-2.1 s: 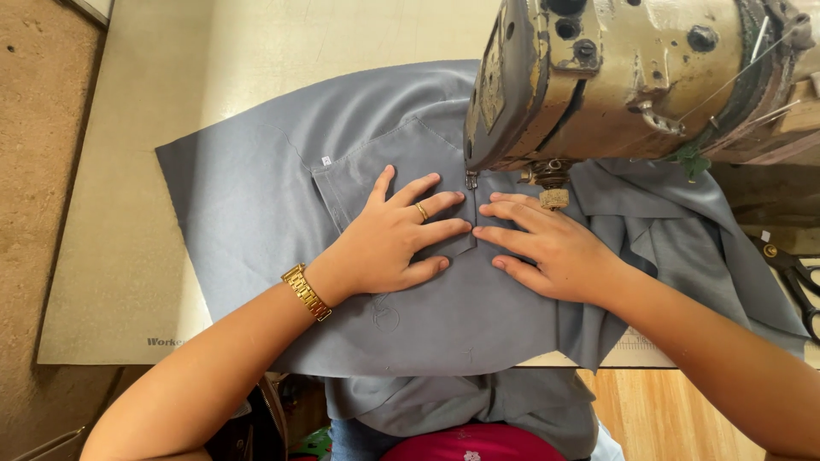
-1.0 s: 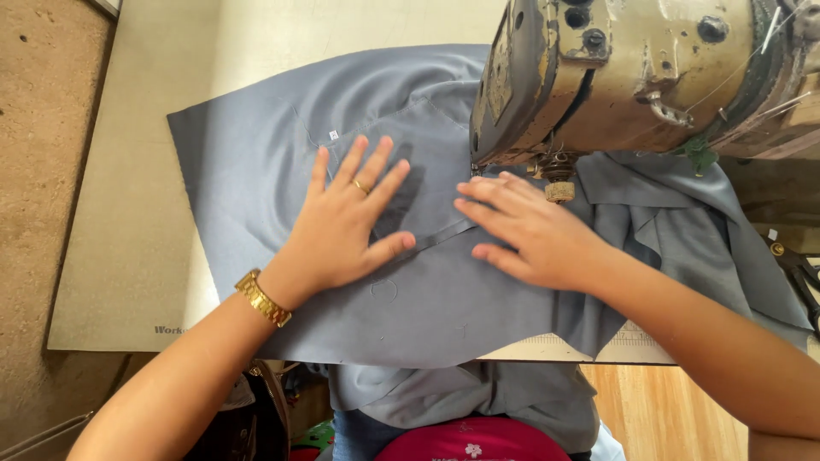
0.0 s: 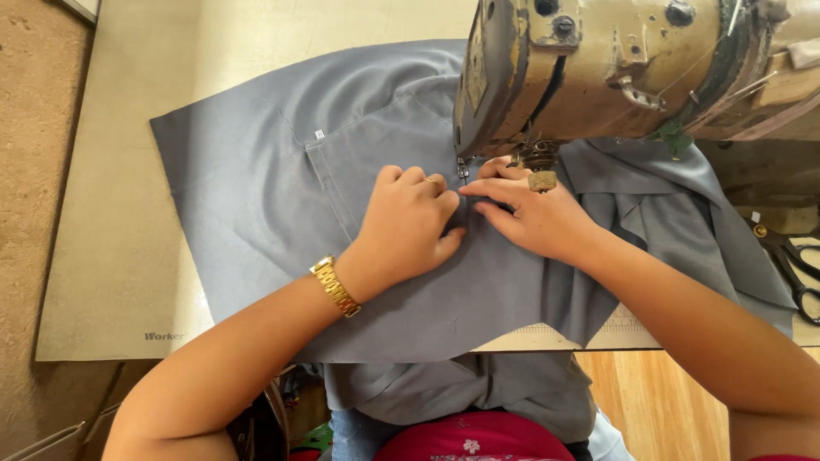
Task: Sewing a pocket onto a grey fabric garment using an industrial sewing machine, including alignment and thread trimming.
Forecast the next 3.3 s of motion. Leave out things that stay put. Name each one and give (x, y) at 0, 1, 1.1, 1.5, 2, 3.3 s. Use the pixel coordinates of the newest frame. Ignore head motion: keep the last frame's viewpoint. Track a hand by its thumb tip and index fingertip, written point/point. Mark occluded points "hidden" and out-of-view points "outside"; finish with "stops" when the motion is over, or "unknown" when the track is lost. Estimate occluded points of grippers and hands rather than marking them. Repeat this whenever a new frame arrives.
left hand: (459, 235)/(444, 215) (455, 209)/(447, 195) (450, 211)/(443, 205) (445, 208)/(440, 205) (458, 243)/(454, 210) (451, 226)/(455, 182)
right hand: (482, 211)/(469, 197) (473, 196)/(464, 191) (468, 197)/(462, 191) (470, 201)/(461, 196) (493, 223)/(473, 211) (496, 198)/(474, 182)

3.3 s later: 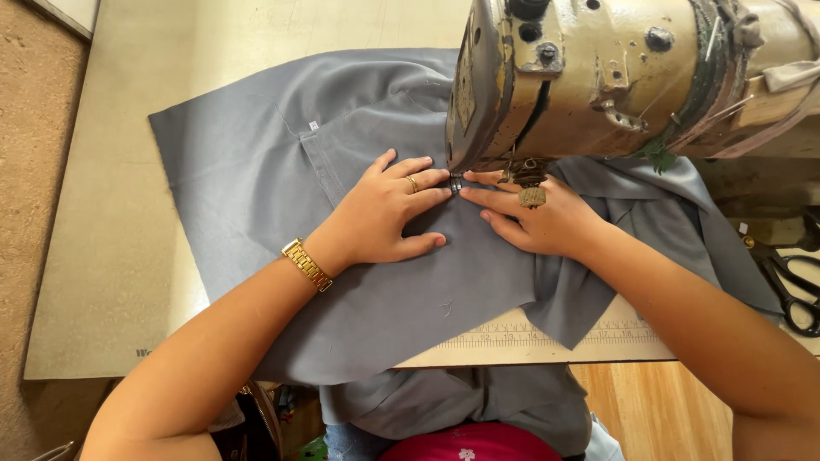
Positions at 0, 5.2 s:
left hand: (443, 239)/(446, 196) (440, 182)/(461, 154)

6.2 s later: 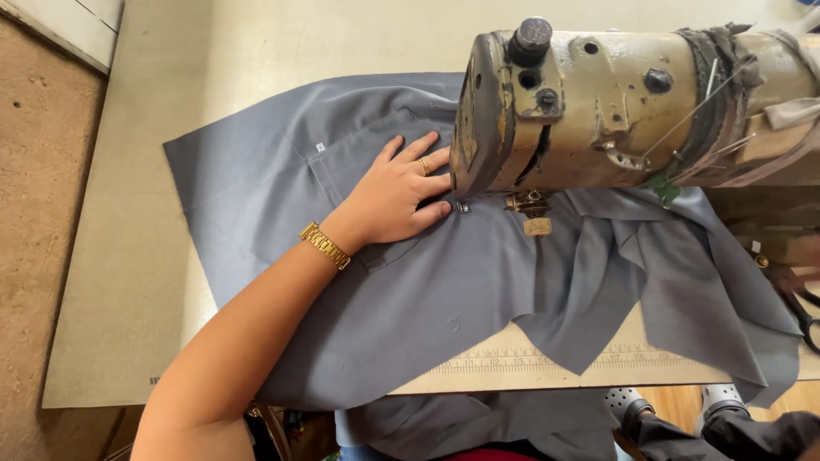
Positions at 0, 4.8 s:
grey fabric garment with pocket: (448, 237) (432, 242)

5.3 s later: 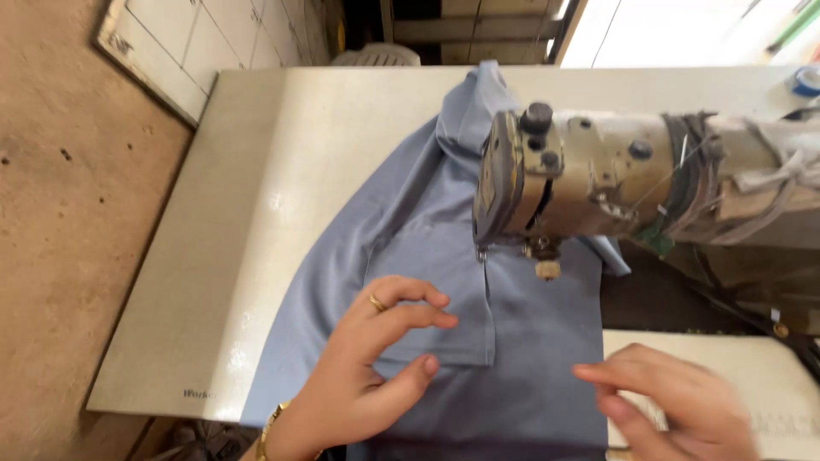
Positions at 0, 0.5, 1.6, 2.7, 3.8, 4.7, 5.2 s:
left hand: (433, 358)/(453, 325) (479, 368)/(461, 349) (482, 345)/(464, 352) (451, 408)/(463, 346) (448, 374)/(456, 367) (439, 380)/(451, 365) (467, 367)/(461, 363)
right hand: (598, 399)/(575, 375) (496, 365)/(488, 348) (489, 325)/(474, 311) (498, 388)/(479, 356) (476, 348)/(482, 355) (464, 395)/(480, 399) (491, 350)/(478, 347)

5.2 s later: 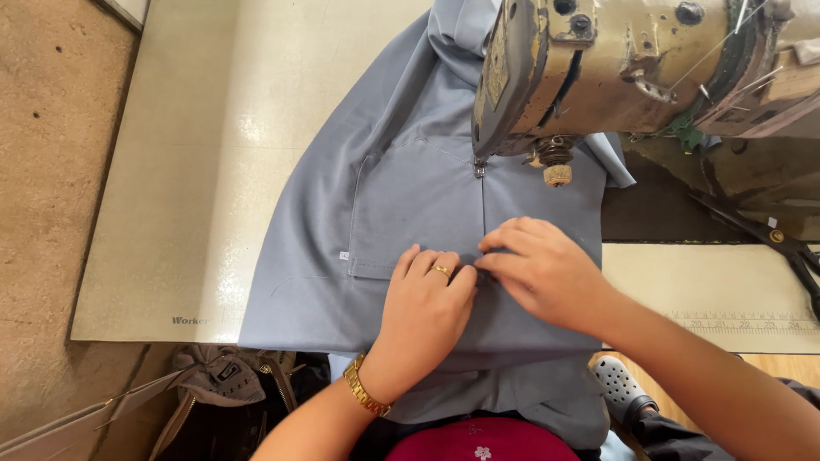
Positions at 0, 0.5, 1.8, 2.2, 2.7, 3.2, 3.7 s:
grey fabric garment with pocket: (446, 220) (451, 225) (451, 213) (449, 202) (444, 190) (442, 183) (440, 172)
left hand: (468, 284)/(462, 281) (464, 256)/(471, 228) (459, 265)/(482, 217) (456, 244)/(479, 196) (457, 245)/(473, 222) (454, 237)/(472, 207) (450, 214)/(472, 186)
right hand: (494, 266)/(480, 263) (486, 267)/(483, 268) (504, 291)/(481, 262) (501, 269)/(481, 240) (506, 249)/(482, 227) (505, 231)/(483, 209) (505, 210)/(479, 181)

